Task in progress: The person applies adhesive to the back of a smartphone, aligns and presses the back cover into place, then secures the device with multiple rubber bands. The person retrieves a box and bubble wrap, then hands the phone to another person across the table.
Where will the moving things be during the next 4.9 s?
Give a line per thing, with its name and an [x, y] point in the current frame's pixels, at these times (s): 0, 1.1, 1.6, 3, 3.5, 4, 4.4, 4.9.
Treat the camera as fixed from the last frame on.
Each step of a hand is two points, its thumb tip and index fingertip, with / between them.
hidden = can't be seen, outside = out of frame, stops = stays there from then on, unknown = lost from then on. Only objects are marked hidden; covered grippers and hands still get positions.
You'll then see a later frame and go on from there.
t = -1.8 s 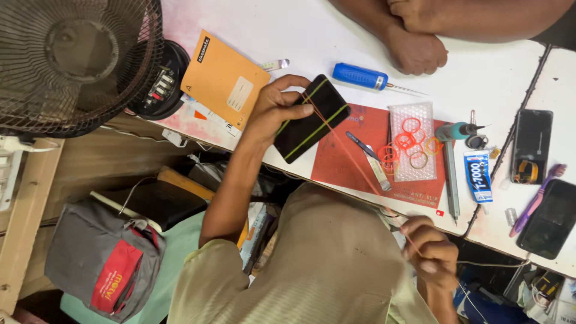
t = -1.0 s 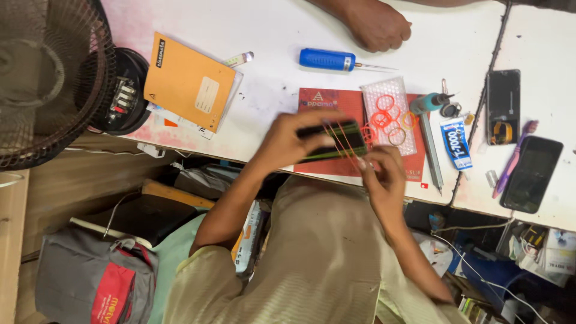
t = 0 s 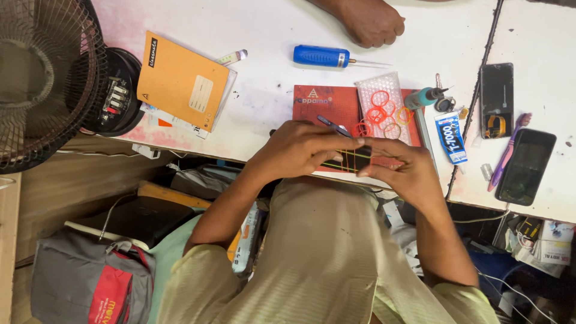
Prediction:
black smartphone: [335, 157] [333, 139] [343, 140] [303, 103] [301, 101] [294, 106] [296, 107] [297, 112]
orange-red rubber band: [350, 159] [347, 126] [356, 122] [270, 90] [271, 88] [263, 94] [265, 96] [267, 101]
orange-red rubber band: hidden hidden hidden hidden hidden hidden [369, 110] [364, 122]
left hand: [335, 155]/[355, 140] [333, 124]/[325, 110] [344, 125]/[330, 119] [285, 102]/[284, 95] [285, 100]/[284, 91] [277, 106]/[275, 98] [279, 107]/[277, 99] [280, 108]/[279, 102]
right hand: [363, 172]/[367, 141] [355, 158]/[366, 144] [368, 148]/[372, 142] [384, 96]/[392, 92] [377, 103]/[378, 86] [362, 120]/[359, 115] [375, 113]/[379, 104] [371, 117]/[369, 109]

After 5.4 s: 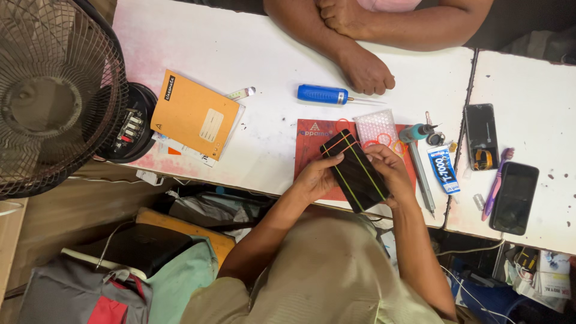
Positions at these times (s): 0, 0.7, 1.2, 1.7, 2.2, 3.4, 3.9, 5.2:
black smartphone: [355, 171] [342, 151] [345, 149] [350, 172] [324, 133] [355, 144] [369, 163] [365, 157]
orange-red rubber band: [337, 146] [313, 133] [313, 140] [322, 172] [296, 156] [320, 166] [337, 177] [337, 180]
orange-red rubber band: [371, 147] [392, 173] [363, 154] [362, 173] [351, 154] [394, 176] [385, 161] [384, 163]
left hand: [341, 153]/[352, 149] [326, 144]/[327, 131] [327, 149]/[327, 139] [336, 169]/[334, 143] [323, 128]/[327, 108] [351, 135]/[363, 114] [373, 159]/[389, 137] [355, 145]/[367, 119]
right hand: [369, 157]/[365, 152] [390, 164]/[412, 138] [356, 162]/[368, 151] [362, 173]/[367, 168] [381, 196]/[380, 199] [504, 210]/[455, 158] [391, 180]/[394, 172] [446, 219]/[458, 201]

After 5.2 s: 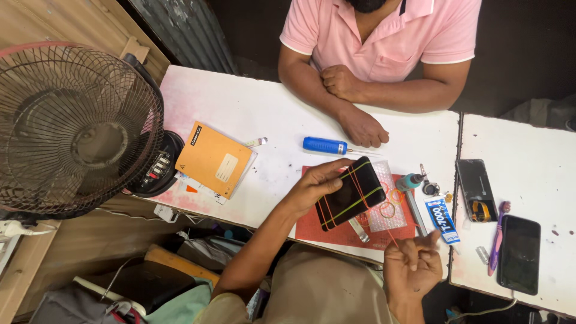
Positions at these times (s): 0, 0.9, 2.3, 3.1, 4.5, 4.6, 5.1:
black smartphone: [350, 193] [335, 199] [353, 223] [358, 226] [346, 199] [344, 195] [346, 186]
orange-red rubber band: [326, 212] [307, 214] hidden hidden [317, 207] [315, 205] [320, 200]
orange-red rubber band: [367, 200] [355, 197] [370, 228] [375, 230] [367, 193] [363, 187] [365, 175]
left hand: [341, 182]/[352, 163] [335, 187]/[347, 170] [351, 211]/[379, 208] [360, 218]/[375, 209] [349, 186]/[358, 179] [345, 182]/[355, 174] [347, 173]/[355, 165]
right hand: [427, 255]/[435, 238] [382, 246]/[380, 248] [378, 227]/[372, 219] [389, 199]/[384, 216] [390, 161]/[378, 174] [391, 169]/[382, 174] [379, 190]/[385, 173]

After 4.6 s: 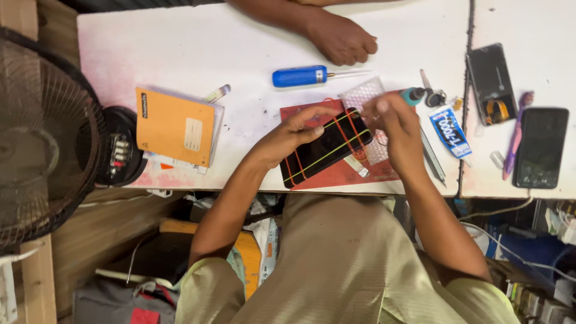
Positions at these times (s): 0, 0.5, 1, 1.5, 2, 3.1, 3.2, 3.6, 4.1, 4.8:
black smartphone: [326, 148] [325, 139] [326, 144] [278, 122] [276, 133] [209, 113] [195, 118] [242, 120] [313, 217] [241, 114]
orange-red rubber band: [293, 169] [296, 165] [299, 170] [287, 154] [273, 166] [206, 160] [196, 165] [245, 173] [242, 168] [238, 161]
orange-red rubber band: [348, 132] [347, 120] [346, 123] [270, 93] [280, 108] [209, 87] [190, 85] [237, 92] [238, 88] [239, 83]
orange-red rubber band: hidden hidden hidden hidden [358, 133] [291, 160] [318, 183] [334, 198] [298, 176] [242, 142]
left hand: [324, 132]/[335, 117] [324, 121]/[333, 106] [321, 125]/[327, 115] [276, 132]/[266, 107] [275, 150]/[250, 115] [194, 136]/[184, 110] [177, 134]/[169, 108] [219, 137]/[216, 106] [297, 207]/[315, 203] [218, 120]/[218, 89]
right hand: [381, 103]/[369, 111] [367, 136]/[372, 114] [372, 137]/[370, 117] [350, 146]/[345, 136] [360, 136]/[362, 125] [366, 190]/[366, 187] [387, 189]/[400, 192] [447, 206]/[428, 146] [327, 260]/[329, 181] [421, 269]/[411, 277]

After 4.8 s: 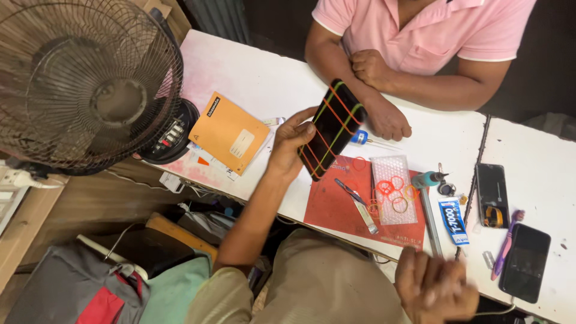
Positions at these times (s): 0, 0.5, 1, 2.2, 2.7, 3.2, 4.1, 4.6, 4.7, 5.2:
black smartphone: [331, 130] [362, 201] [348, 153] [360, 209] [363, 173] [366, 175] [365, 167] [350, 185] [352, 189] [370, 187]
orange-red rubber band: [312, 163] [314, 168] [315, 172] hidden [340, 195] [350, 199] [360, 190] [357, 206] [357, 208] [371, 205]
orange-red rubber band: [341, 109] [355, 125] [370, 143] [380, 221] [384, 151] [387, 149] [385, 141] [364, 158] [364, 163] [383, 160]
orange-red rubber band: [331, 146] [341, 166] [350, 186] [358, 208] [359, 176] [362, 178] [363, 172] [352, 188] [355, 192] [370, 188]
left hand: [316, 127]/[321, 108] [336, 189]/[351, 186] [332, 142]/[335, 124] [351, 196]/[366, 194] [348, 166]/[350, 152] [354, 166]/[355, 158] [355, 160]/[350, 156] [349, 177]/[350, 178] [351, 180]/[348, 181] [361, 193]/[363, 181]
right hand: [444, 285]/[436, 288] [373, 245]/[387, 182] [371, 258]/[370, 253] [371, 212]/[368, 200] [398, 189]/[412, 182] [382, 193]/[398, 179] [379, 191]/[395, 177] [368, 199]/[377, 182] [368, 202]/[376, 184] [380, 200]/[389, 184]

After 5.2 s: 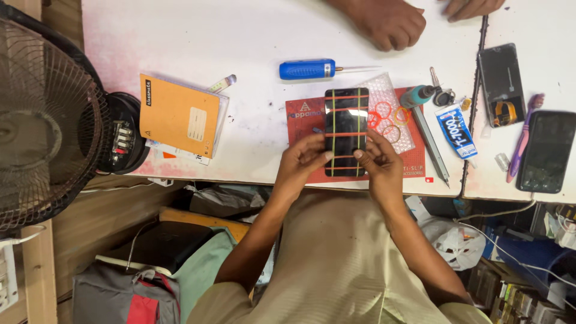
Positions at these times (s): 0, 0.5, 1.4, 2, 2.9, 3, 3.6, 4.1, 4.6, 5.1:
black smartphone: [347, 132] [370, 134] [376, 164] [317, 159] [309, 148] stops
orange-red rubber band: [346, 163] [370, 161] [390, 201] hidden hidden hidden hidden hidden hidden hidden
orange-red rubber band: [347, 103] [364, 105] [371, 150] hidden hidden hidden hidden hidden hidden hidden
orange-red rubber band: [347, 135] [370, 134] [376, 165] [316, 155] stops
bunch of red and orange rubber bands: [376, 118] [376, 118] [376, 118] [376, 118] [370, 128] [381, 124] [428, 143] [422, 168] [426, 155] hidden
left hand: [329, 155]/[329, 139] [338, 163]/[332, 151] [316, 119]/[315, 118] [344, 105]/[339, 92] [363, 142]/[358, 130] [364, 147]/[359, 130] [370, 139]/[370, 133] [426, 164]/[434, 158] [417, 142]/[421, 135] [399, 138]/[401, 133]
right hand: [355, 153]/[363, 129] [382, 152]/[388, 129] [397, 187]/[399, 165] [343, 172]/[336, 150] [367, 133]/[367, 124] [375, 129]/[374, 122] [445, 125]/[428, 130] [428, 136]/[418, 134] [440, 128]/[427, 130] [420, 115]/[430, 104]

